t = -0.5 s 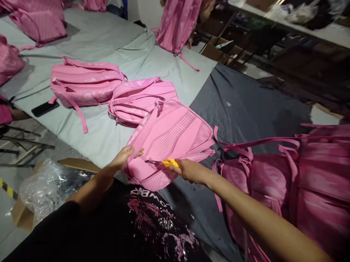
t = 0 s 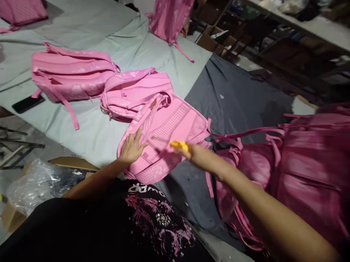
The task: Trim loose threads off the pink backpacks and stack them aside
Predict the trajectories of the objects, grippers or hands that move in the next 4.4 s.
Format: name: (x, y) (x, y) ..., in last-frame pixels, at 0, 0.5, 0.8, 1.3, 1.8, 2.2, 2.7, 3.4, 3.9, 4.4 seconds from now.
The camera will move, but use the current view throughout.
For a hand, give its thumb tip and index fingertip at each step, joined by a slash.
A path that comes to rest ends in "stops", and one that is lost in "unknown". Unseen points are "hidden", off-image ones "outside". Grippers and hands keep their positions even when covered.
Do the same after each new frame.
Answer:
yellow-handled tool with metal tip: (188, 163) (212, 168) (209, 184) (195, 202) (169, 186) (174, 181) (181, 183) (165, 190) (184, 211) (179, 202)
pink patterned backpack: (164, 137) (162, 137) (164, 138) (175, 141) (176, 135) (179, 131) (186, 130) (190, 134) (208, 135) (180, 150)
left hand: (145, 142)/(139, 132) (162, 180)/(171, 165) (162, 159)/(164, 160) (167, 166)/(167, 160) (146, 147)/(150, 149) (157, 139)/(163, 144) (163, 135)/(169, 142) (170, 163)/(176, 153) (189, 146)/(197, 139) (151, 170)/(158, 165)

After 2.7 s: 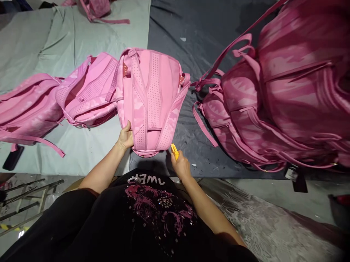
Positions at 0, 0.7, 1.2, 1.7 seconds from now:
yellow-handled tool with metal tip: (175, 152) (163, 167) (183, 176) (179, 171)
pink patterned backpack: (152, 102) (159, 104) (174, 95) (159, 123)
left hand: (129, 121)/(142, 123) (149, 142)/(151, 129) (154, 117)/(158, 106) (134, 158)/(139, 150)
right hand: (173, 155)/(176, 154) (164, 169)/(167, 168) (178, 175)/(177, 170) (176, 173)/(178, 174)

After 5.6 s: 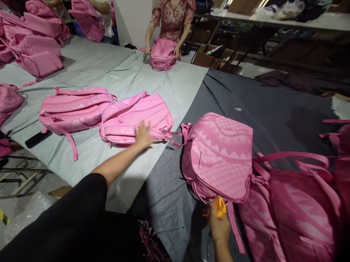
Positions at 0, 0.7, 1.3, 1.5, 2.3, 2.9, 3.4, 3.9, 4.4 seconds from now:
yellow-handled tool with metal tip: (220, 207) (183, 180) (146, 152) (175, 149) (174, 189) (158, 214) (164, 203) (171, 209) (156, 242)
pink patterned backpack: (137, 120) (133, 151) (119, 160) (114, 163) (134, 166) (136, 165) (137, 163) (140, 161) (137, 168)
left hand: (159, 143)/(152, 130) (115, 154)/(108, 144) (120, 163)/(119, 153) (131, 172)/(132, 158) (141, 180)/(144, 175) (111, 168)/(115, 166) (113, 161)/(129, 166) (117, 159)/(135, 162) (127, 175)/(123, 162)

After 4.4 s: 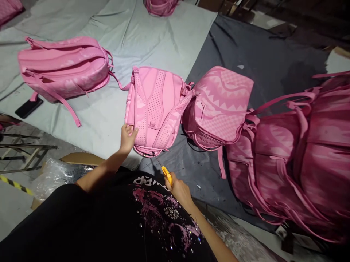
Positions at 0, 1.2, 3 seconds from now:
yellow-handled tool with metal tip: (167, 175) (167, 175) (194, 153)
pink patterned backpack: (155, 111) (131, 120) (151, 122)
left hand: (139, 128)/(132, 120) (135, 156)/(142, 139) (156, 104)/(151, 113)
right hand: (166, 176)/(167, 175) (167, 179)/(167, 174) (189, 152)/(194, 161)

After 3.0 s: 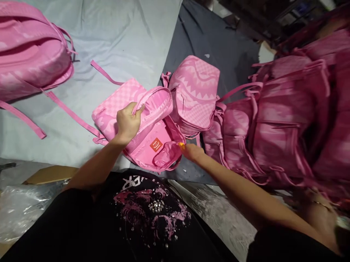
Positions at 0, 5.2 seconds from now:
yellow-handled tool with metal tip: (182, 146) (163, 123)
pink patterned backpack: (139, 125) (211, 75)
pink patterned backpack: (30, 52) (132, 116)
left hand: (142, 105)/(138, 115) (120, 129)/(110, 114)
right hand: (177, 146)/(182, 152) (161, 127)/(161, 122)

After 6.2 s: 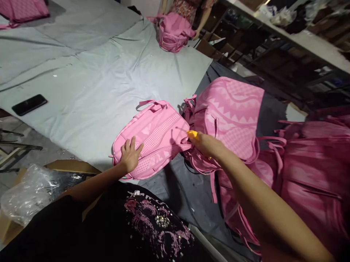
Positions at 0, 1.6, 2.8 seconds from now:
yellow-handled tool with metal tip: (192, 135) (169, 179) (162, 190)
pink patterned backpack: (150, 142) (164, 137) (158, 128)
left hand: (139, 155)/(145, 145) (138, 136)/(145, 141) (148, 153)/(146, 142)
right hand: (186, 140)/(190, 139) (166, 182)/(169, 177) (160, 193)/(161, 191)

